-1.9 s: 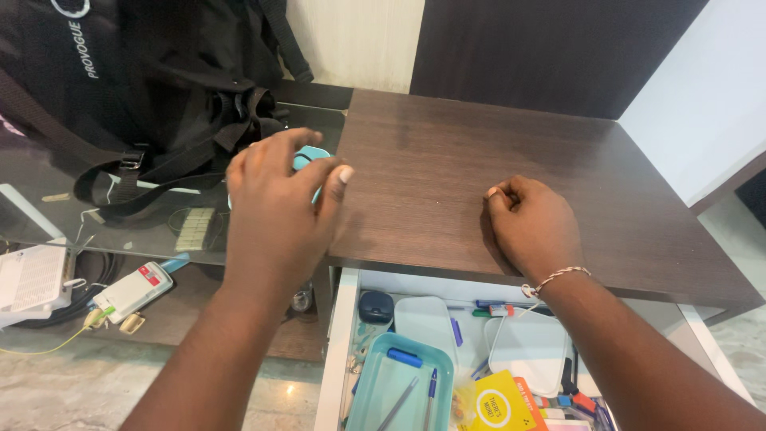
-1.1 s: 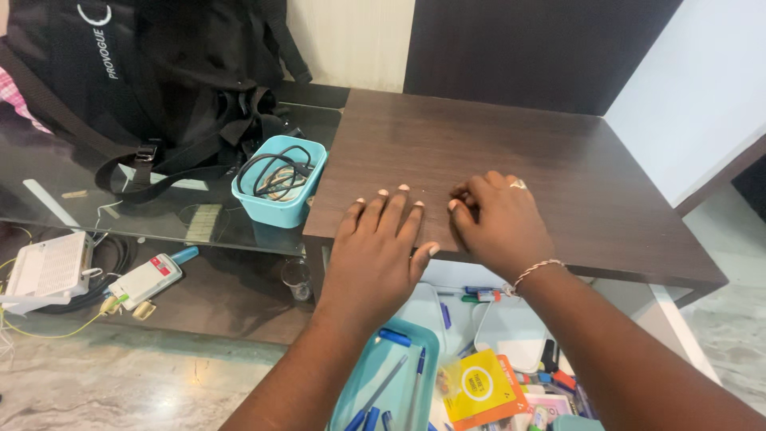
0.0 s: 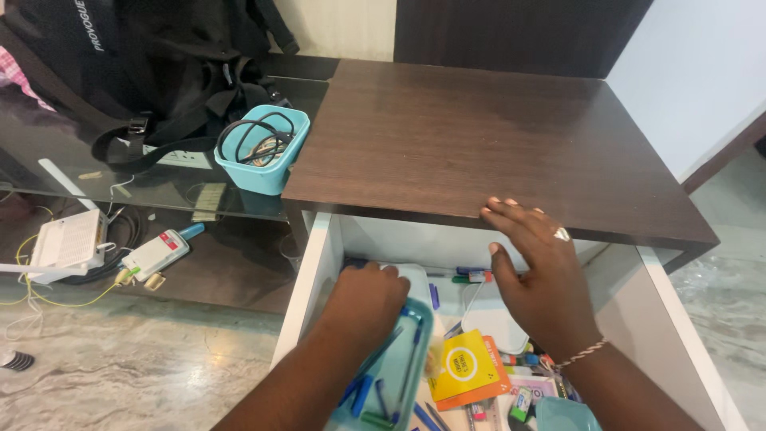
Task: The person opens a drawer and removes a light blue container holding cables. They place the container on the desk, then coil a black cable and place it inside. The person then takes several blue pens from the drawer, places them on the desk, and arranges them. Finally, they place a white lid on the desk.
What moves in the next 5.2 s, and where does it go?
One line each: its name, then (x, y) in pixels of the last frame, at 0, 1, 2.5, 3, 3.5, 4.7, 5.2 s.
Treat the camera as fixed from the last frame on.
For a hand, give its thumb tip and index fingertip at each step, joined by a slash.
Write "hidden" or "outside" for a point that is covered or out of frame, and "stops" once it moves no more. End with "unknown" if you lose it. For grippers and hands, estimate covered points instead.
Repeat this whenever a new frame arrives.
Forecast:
shallow teal plastic tray: (389, 369) (439, 321) (449, 349) (451, 360) (443, 342) stops
clear pen with violet-blue grip: (410, 359) (410, 359) (470, 343) (478, 283) (466, 295) (506, 158) (489, 159)
left hand: (387, 305)/(393, 296) (415, 261)/(397, 263) (397, 312)/(403, 305) (445, 350)/(452, 335) (441, 378)/(447, 364) (405, 152)/(413, 142) (424, 158)/(427, 152)
right hand: (494, 248)/(484, 211) (495, 251)/(480, 230) (449, 314)/(464, 313) (471, 271)/(489, 280) (460, 289)/(466, 289) (518, 160)/(512, 154) (507, 166)/(494, 150)

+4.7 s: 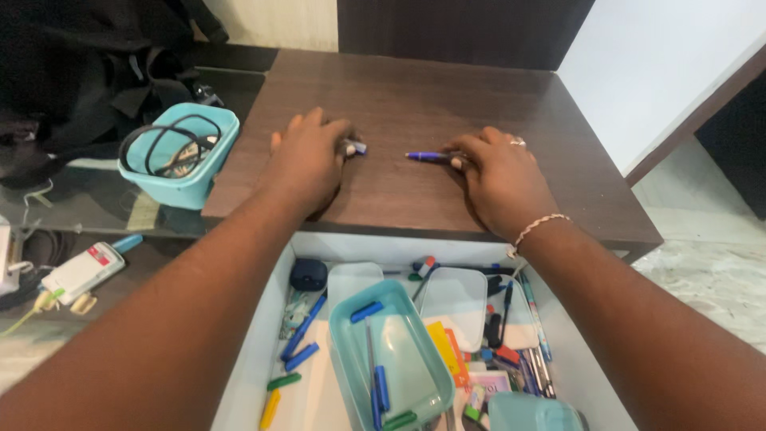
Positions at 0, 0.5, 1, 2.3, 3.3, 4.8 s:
clear pen with violet-blue grip: (445, 157) (427, 159) (424, 157) (416, 164) (409, 152) (405, 162)
translucent violet pen cap: (357, 147) (365, 151) (358, 158) (372, 161) (363, 149) (380, 161)
left hand: (344, 153)/(353, 142) (363, 160)/(368, 153) (367, 169)/(366, 165) (371, 169)/(368, 153) (365, 153)/(359, 150) (378, 164)/(374, 163)
right hand: (458, 158)/(453, 153) (446, 166)/(434, 149) (451, 163)/(430, 147) (445, 174)/(429, 161) (457, 153)/(442, 148) (436, 172)/(427, 163)

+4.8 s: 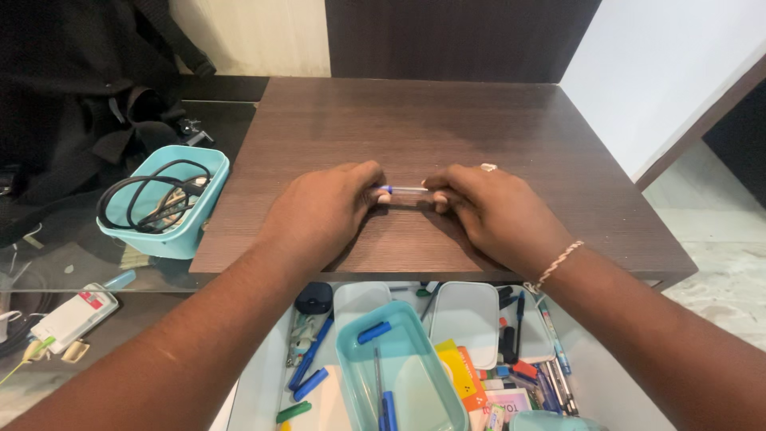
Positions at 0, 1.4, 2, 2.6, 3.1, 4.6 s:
clear pen with violet-blue grip: (409, 189) (349, 154) (348, 156) (348, 156) (348, 156) (350, 142)
translucent violet pen cap: (382, 190) (347, 180) (346, 179) (346, 179) (346, 179) hidden
clear pen with bright blue cap: (381, 395) (381, 395) (381, 395) (381, 395) hidden (448, 167)
left hand: (380, 192)/(375, 189) (369, 174)/(333, 161) (376, 185)/(329, 133) (377, 184)/(332, 127) (379, 184)/(333, 128) (365, 175)/(360, 148)
right hand: (442, 197)/(432, 187) (445, 182)/(458, 169) (447, 184)/(457, 170) (386, 249)/(388, 249) (365, 380)/(390, 371) (441, 200)/(440, 168)

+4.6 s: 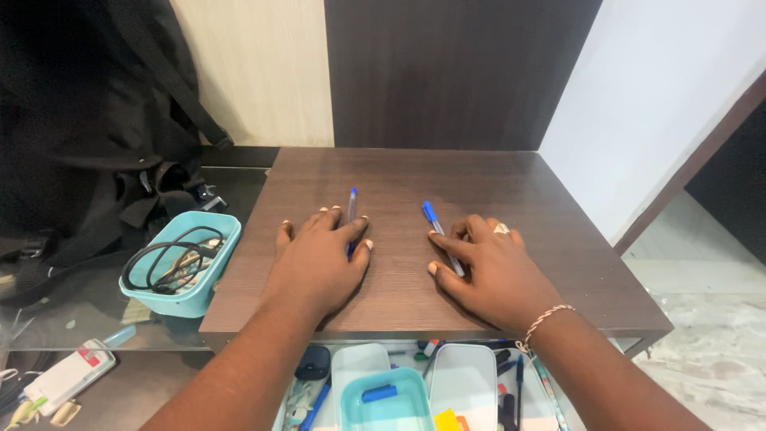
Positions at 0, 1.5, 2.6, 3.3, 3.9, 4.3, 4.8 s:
shallow teal plastic tray: (385, 405) (385, 405) (385, 405) outside outside stops
translucent blue ballpoint pen: (426, 368) (426, 368) hidden (426, 392) (445, 357) (359, 227) (344, 264)
left hand: (365, 245)/(361, 218) (372, 248)/(345, 209) (467, 411)/(472, 397) (412, 420)/(404, 414) (420, 385)/(416, 365) (351, 276)/(333, 271) (325, 279)/(314, 275)
right hand: (436, 269)/(435, 237) (439, 251)/(457, 239) (452, 244)/(462, 246) (451, 242)/(465, 252) (459, 239)/(470, 247) stops

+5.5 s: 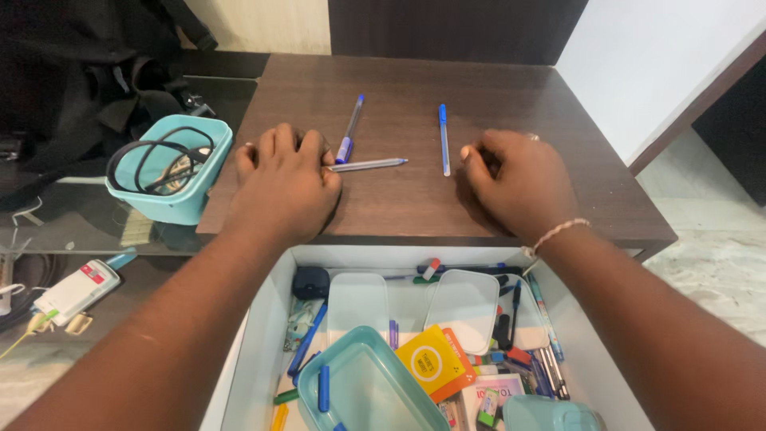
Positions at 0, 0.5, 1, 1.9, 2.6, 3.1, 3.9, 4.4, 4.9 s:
shallow teal plastic tray: (367, 385) (367, 385) (369, 355) (374, 318) stops
translucent blue ballpoint pen: (363, 165) (362, 162) (361, 162) (360, 156) (354, 157) (367, 166) (381, 170) (380, 158) (387, 164)
blue pen cap: hidden hidden hidden hidden (421, 201) (463, 150) (428, 171) (449, 161) (442, 166)
left hand: (329, 173)/(317, 154) (324, 169)/(317, 161) (324, 163)/(316, 158) (322, 159)/(317, 153) (313, 157)/(312, 154) (325, 156)/(324, 158) (332, 166)/(335, 156) (325, 161)/(327, 161) (337, 160)/(336, 158)
right hand: (467, 156)/(482, 169) (373, 361)/(403, 352) (392, 319)/(402, 306) outside (442, 222)/(424, 195) (458, 156)/(448, 150) (437, 180)/(427, 163) (451, 170)/(442, 158) (440, 175)/(436, 167)

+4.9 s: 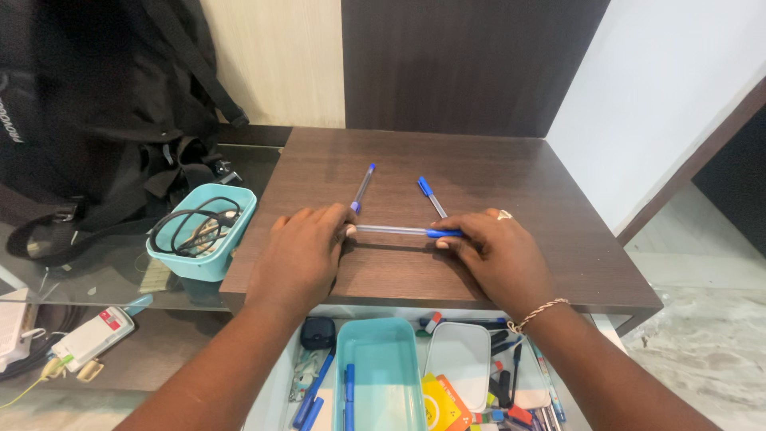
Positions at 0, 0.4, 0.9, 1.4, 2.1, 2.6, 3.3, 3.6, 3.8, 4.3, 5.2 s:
clear pen with violet-blue grip: (364, 189) (364, 189) (364, 189) (364, 189) (364, 189) (364, 194) (343, 196) stops
clear pen with bright blue cap: (436, 204) (436, 204) (436, 204) (436, 204) (436, 204) (436, 204) (433, 203) (454, 211) (451, 214) (454, 213) (416, 224)
translucent blue ballpoint pen: (394, 230) (390, 236) (398, 235) (398, 240) (421, 219) (436, 204) (412, 227) (412, 227) (412, 227) (408, 242) (392, 245)
blue pen cap: (444, 233) (430, 241) (442, 235) (440, 242) (461, 216) (466, 210) (429, 249) (429, 249) (429, 249) (440, 231) (400, 216)
left hand: (349, 228)/(349, 225) (350, 231)/(348, 228) (360, 233)/(347, 230) (362, 241)/(348, 240) (368, 241)/(345, 217) (353, 240)/(356, 231) (356, 242)/(354, 232) (355, 241)/(348, 238) (355, 242)/(348, 239) (354, 243)/(348, 242) (373, 254)/(348, 240)
right hand: (442, 243)/(438, 235) (426, 256)/(428, 241) (445, 243)/(440, 232) (443, 251)/(436, 239) (460, 222)/(457, 213) (458, 218)/(462, 204) (438, 226)/(433, 222) (453, 233)/(458, 227) (447, 233)/(456, 225) (449, 234)/(441, 228) (407, 264)/(408, 228)

